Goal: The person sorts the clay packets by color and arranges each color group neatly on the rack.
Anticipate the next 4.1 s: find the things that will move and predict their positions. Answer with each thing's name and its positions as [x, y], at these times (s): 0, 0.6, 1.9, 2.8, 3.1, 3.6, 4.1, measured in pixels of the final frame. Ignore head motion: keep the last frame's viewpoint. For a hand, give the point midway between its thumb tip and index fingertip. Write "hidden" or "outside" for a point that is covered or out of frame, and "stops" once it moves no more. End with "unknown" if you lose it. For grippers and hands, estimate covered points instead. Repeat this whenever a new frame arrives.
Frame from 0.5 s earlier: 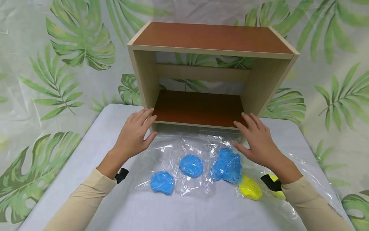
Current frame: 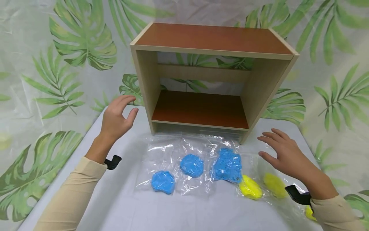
yellow clay in clear bag: [310, 213] [310, 213] [313, 209] [305, 197] [304, 194] [307, 194] [308, 193]
left hand: [139, 103] [139, 86] [151, 83] stops
right hand: [260, 147] [291, 155] [304, 204] [299, 192] [298, 190] [301, 190] [303, 190]

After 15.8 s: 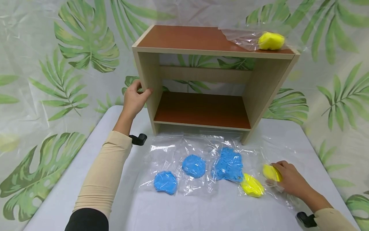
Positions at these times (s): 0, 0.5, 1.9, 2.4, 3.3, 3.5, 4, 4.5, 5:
yellow clay in clear bag: [272, 173] [277, 172] [317, 164] [317, 162] [299, 152] [301, 143] [268, 134] [218, 120] [189, 94]
right hand: [270, 174] [276, 172] [313, 161] [312, 159] [294, 149] [294, 142] [264, 131] [215, 119] [193, 95]

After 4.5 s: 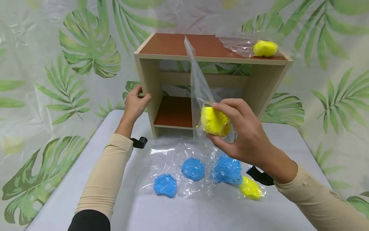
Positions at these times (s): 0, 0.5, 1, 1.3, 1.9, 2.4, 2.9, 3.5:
yellow clay in clear bag: [215, 121] [188, 98] [191, 83] [197, 72] [206, 58] [205, 51] [205, 48] [204, 45]
right hand: [213, 121] [191, 98] [193, 84] [198, 74] [205, 59] [205, 52] [206, 49] [204, 44]

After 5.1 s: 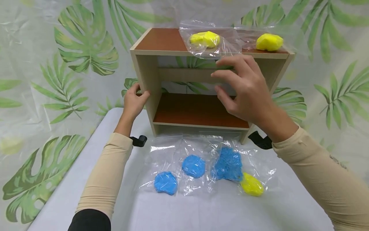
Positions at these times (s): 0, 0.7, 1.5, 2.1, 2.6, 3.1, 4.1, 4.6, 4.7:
right hand: [216, 80] [235, 126] [250, 162] [248, 173] [245, 182] [244, 181] [243, 183] [249, 184] [250, 183]

